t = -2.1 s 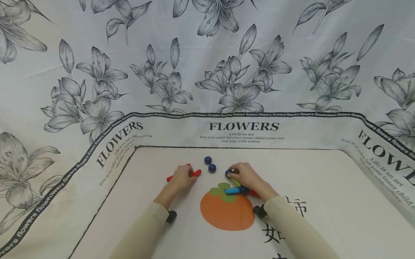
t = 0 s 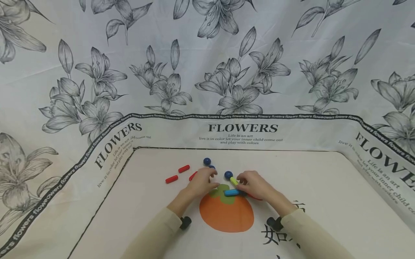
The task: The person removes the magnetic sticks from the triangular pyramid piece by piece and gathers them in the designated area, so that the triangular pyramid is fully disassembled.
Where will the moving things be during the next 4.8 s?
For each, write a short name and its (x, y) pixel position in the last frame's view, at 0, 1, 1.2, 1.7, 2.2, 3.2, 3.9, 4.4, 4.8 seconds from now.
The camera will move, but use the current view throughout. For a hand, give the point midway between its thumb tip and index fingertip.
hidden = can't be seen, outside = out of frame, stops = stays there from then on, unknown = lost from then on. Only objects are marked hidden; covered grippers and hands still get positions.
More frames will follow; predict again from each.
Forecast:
light blue magnetic stick: (231, 192) (232, 193) (232, 194) (236, 196) (236, 196) (236, 195) (238, 197) stops
left hand: (225, 180) (235, 176) (235, 177) (234, 177) (234, 174) (228, 171) (243, 187) stops
right hand: (242, 184) (238, 183) (238, 182) (238, 184) (238, 184) (246, 182) (249, 191) stops

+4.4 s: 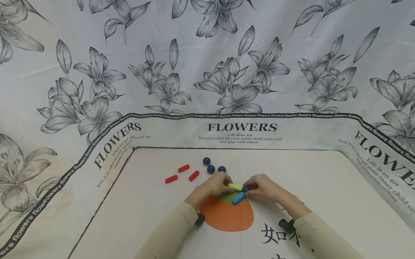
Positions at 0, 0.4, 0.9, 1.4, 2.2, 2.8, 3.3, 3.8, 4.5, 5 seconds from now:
yellow-green magnetic stick: (235, 187) (235, 186) (222, 186) (186, 188) (167, 188) stops
left hand: (240, 189) (240, 188) (227, 189) (193, 190) (172, 190) (198, 186) (230, 193) (239, 194) (241, 195) (237, 193)

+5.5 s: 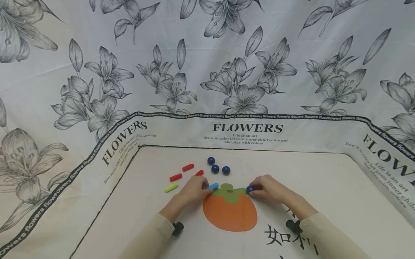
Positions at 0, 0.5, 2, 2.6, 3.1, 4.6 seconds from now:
light blue magnetic stick: (212, 187) (198, 183) stops
red magnetic stick: hidden hidden (240, 194) (241, 193) (241, 192) (199, 193)
left hand: (218, 190) (204, 186) (227, 193) (245, 196) (244, 195) (206, 197)

